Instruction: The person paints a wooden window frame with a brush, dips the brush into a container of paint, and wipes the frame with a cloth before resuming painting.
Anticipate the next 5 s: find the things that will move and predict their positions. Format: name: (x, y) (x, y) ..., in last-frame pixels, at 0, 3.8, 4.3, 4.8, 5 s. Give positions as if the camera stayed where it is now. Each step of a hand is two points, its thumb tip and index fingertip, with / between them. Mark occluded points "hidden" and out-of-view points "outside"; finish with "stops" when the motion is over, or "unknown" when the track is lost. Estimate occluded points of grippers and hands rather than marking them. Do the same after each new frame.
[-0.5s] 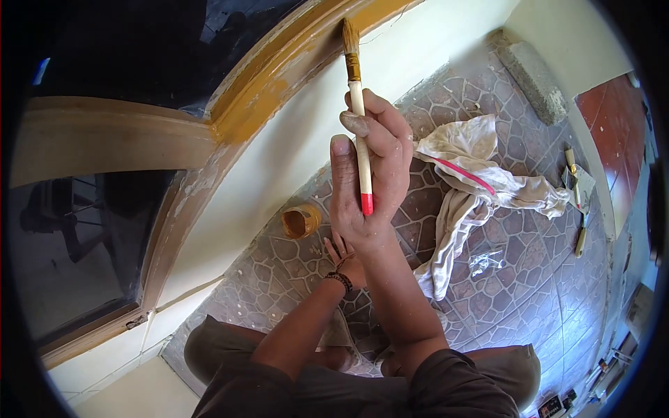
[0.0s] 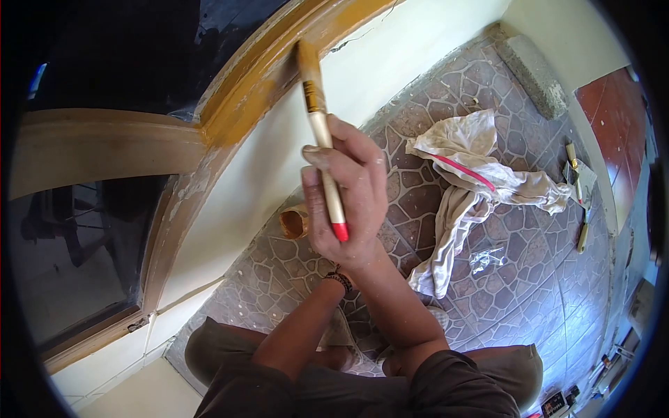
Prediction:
paintbrush with red-tipped wooden handle: (322, 136) (323, 132) (313, 139) (390, 128) (393, 127)
right hand: (308, 165)/(316, 147) (311, 162)/(316, 144) (301, 172)/(307, 155) (409, 162)/(408, 132) (429, 162)/(416, 129)

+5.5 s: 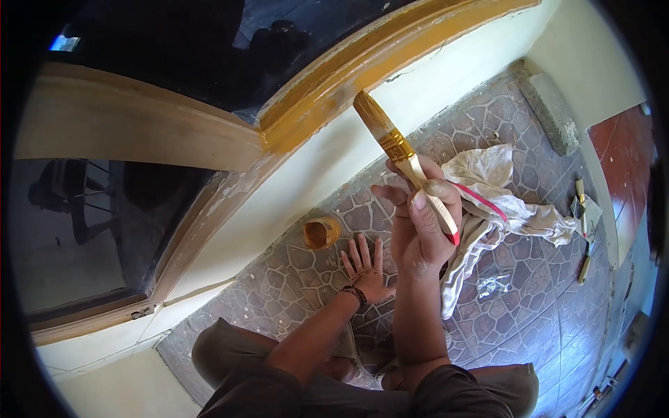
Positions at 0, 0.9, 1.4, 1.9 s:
paintbrush with red-tipped wooden handle: (410, 167) (398, 166) (372, 163) (362, 159)
right hand: (418, 200)/(428, 181) (377, 193)/(383, 187) (356, 191)/(354, 198) (351, 183)/(351, 188)

